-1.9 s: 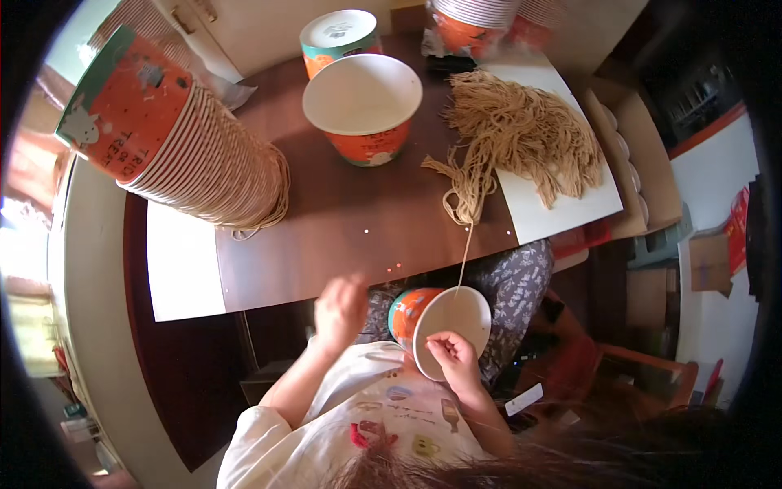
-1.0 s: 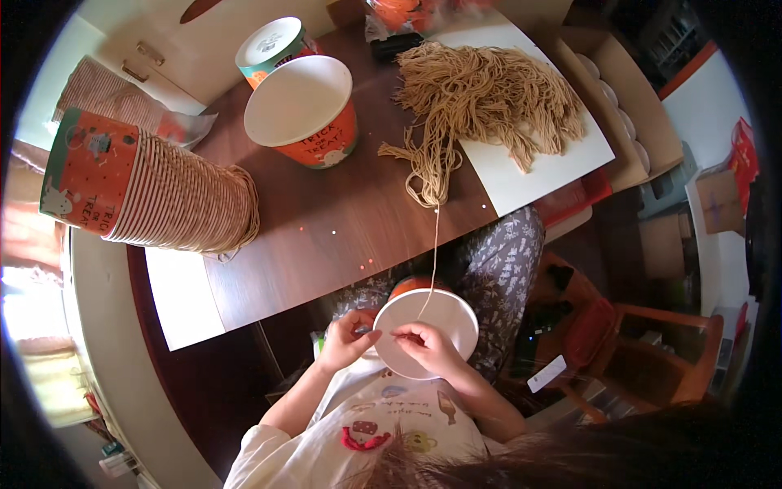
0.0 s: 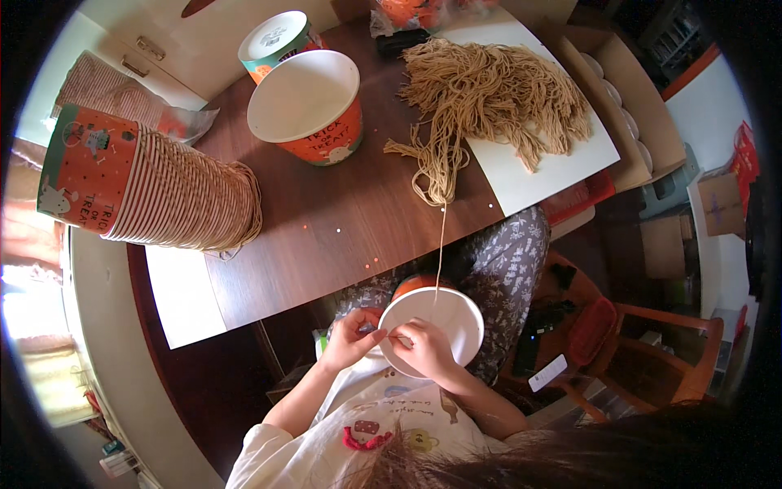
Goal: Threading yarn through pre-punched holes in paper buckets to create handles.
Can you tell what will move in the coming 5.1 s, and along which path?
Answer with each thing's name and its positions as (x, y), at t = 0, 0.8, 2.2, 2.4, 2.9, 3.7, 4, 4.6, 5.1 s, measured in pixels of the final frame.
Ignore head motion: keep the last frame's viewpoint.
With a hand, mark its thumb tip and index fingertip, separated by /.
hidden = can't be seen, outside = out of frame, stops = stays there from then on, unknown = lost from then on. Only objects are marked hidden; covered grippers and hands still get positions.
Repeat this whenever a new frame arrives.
orange Halloween paper bucket: (430, 328) (431, 328) (429, 316) (426, 318) (420, 319) (425, 316) stops
tan yarn strand: (440, 260) (442, 261) (458, 262) (453, 256) (424, 252) (422, 256) (424, 258) (413, 263) (417, 262)
left hand: (382, 331)/(378, 325) (383, 331)/(380, 323) (353, 332)/(355, 336) (397, 310)/(405, 307) (404, 315)/(412, 317) (405, 318)/(410, 318) (408, 320)/(413, 318) (401, 314)/(403, 311) (404, 324)/(401, 315)
right hand: (392, 339)/(397, 336) (392, 339)/(396, 336) (424, 339)/(421, 327) (431, 323)/(422, 315) (426, 299)/(422, 287) (418, 314)/(421, 308) (416, 314)/(419, 312) (403, 347)/(407, 343) (409, 325)/(413, 316)

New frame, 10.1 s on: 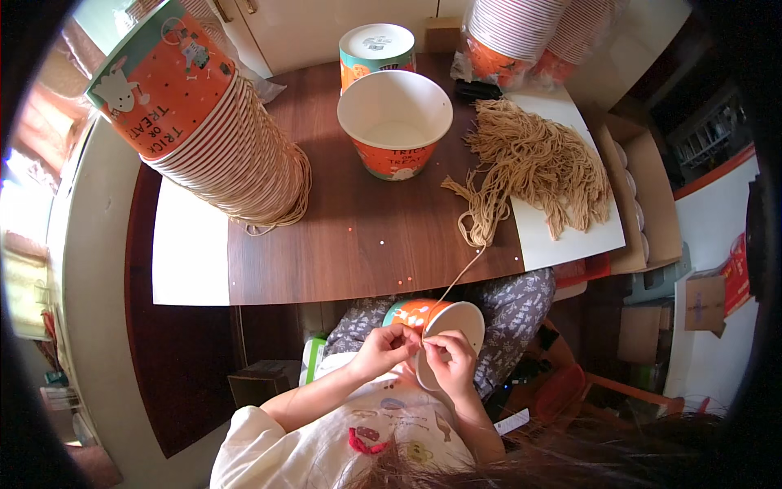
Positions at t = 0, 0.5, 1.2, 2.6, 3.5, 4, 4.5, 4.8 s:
tan yarn strand: (446, 292) (447, 291) (449, 291) (447, 299) (451, 301) (453, 302) (460, 303) (463, 304)
right hand: (426, 344)/(429, 341) (427, 344)/(430, 341) (431, 344)/(434, 331) (435, 350)/(433, 344) (438, 350)/(441, 345) stops

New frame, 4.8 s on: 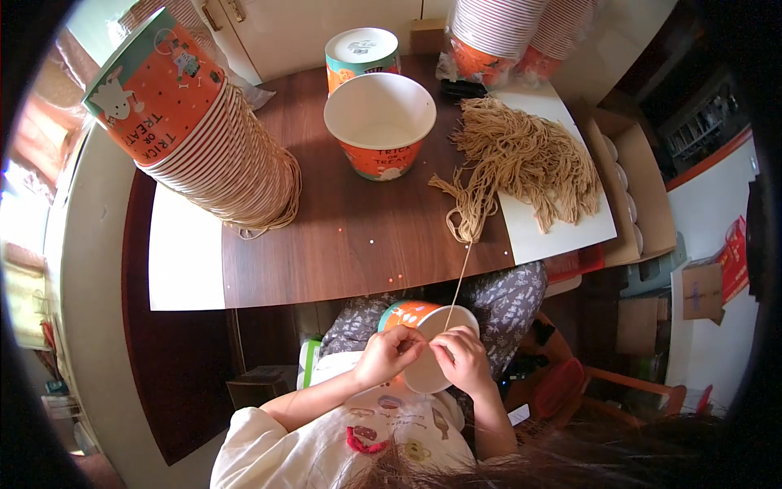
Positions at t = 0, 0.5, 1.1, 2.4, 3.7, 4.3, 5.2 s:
tan yarn strand: (455, 300) (455, 300) (456, 297) (464, 302) (479, 344) (484, 338) (443, 323)
left hand: (421, 346)/(418, 341) (421, 344)/(416, 339) (411, 340)/(409, 334) (417, 337)/(415, 333) (414, 306)/(421, 298) (438, 334)/(447, 323) (429, 363)/(431, 363)
right hand: (435, 345)/(437, 343) (437, 345)/(438, 345) (437, 339)/(443, 334) (455, 339)/(462, 345) (535, 380)/(539, 364) (523, 376)/(516, 369) (476, 340)/(479, 329)

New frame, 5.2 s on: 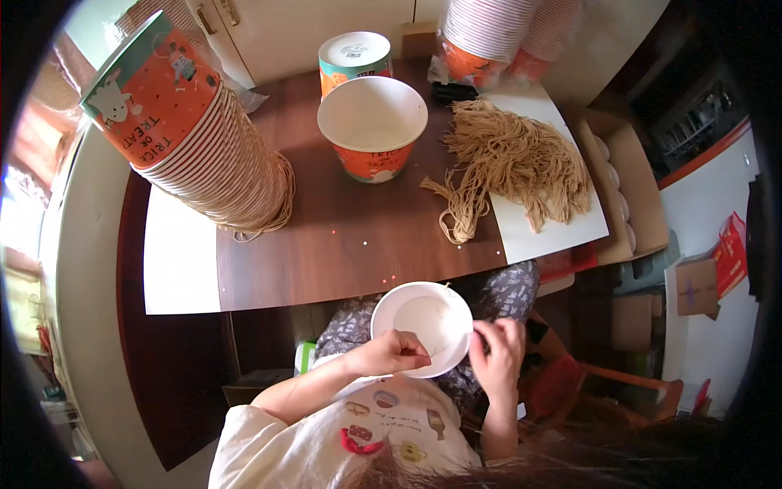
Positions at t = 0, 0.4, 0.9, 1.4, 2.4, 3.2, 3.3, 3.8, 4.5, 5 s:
orange Halloween paper bucket: (422, 329) (423, 329) (422, 329) (423, 336) (426, 336) (429, 337) (429, 337) (434, 341) (438, 337) (428, 343)
tan yarn strand: (437, 323) (431, 323) (431, 321) (435, 320) (437, 321) (439, 321) (438, 321) (451, 334) (442, 328) (434, 344)
left hand: (424, 363)/(426, 363) (410, 363)/(411, 358) (405, 360)/(402, 354) (383, 367)/(373, 365) (388, 365)/(379, 365) (390, 365)/(380, 365) (390, 366)/(381, 366) (397, 378)/(403, 373) (409, 371)/(407, 375) (386, 365)/(380, 374)
right hand: (471, 338)/(473, 328) (418, 362)/(416, 342) (415, 359)/(416, 353) (411, 366)/(414, 367) (412, 371)/(414, 370) (414, 370)/(417, 370) (413, 370)/(416, 371) (410, 376)/(412, 376) (419, 367)/(420, 366) (397, 368)/(400, 366)

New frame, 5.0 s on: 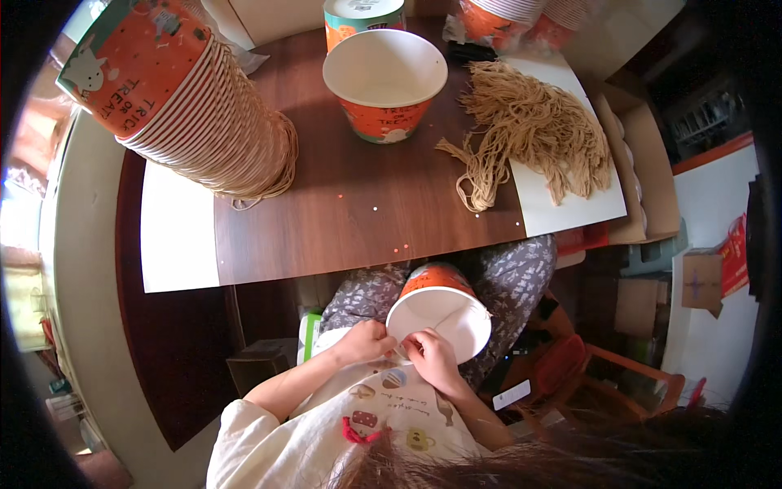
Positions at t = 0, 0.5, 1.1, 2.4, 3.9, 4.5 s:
orange Halloween paper bucket: (439, 317) (439, 319) (439, 319) (452, 300) (457, 312) (452, 311)
tan yarn strand: (445, 318) (441, 319) (439, 319) (451, 307) (449, 312) (449, 302)
left hand: (394, 339)/(388, 348) (394, 341)/(386, 349) (394, 344)/(389, 346) (385, 317)/(387, 319) (430, 283)/(427, 286) (437, 315)/(434, 313)
right hand: (405, 343)/(409, 341) (404, 348)/(410, 345) (405, 347)/(410, 345) (410, 336)/(416, 317) (459, 314)/(459, 297) (456, 298)/(461, 291)

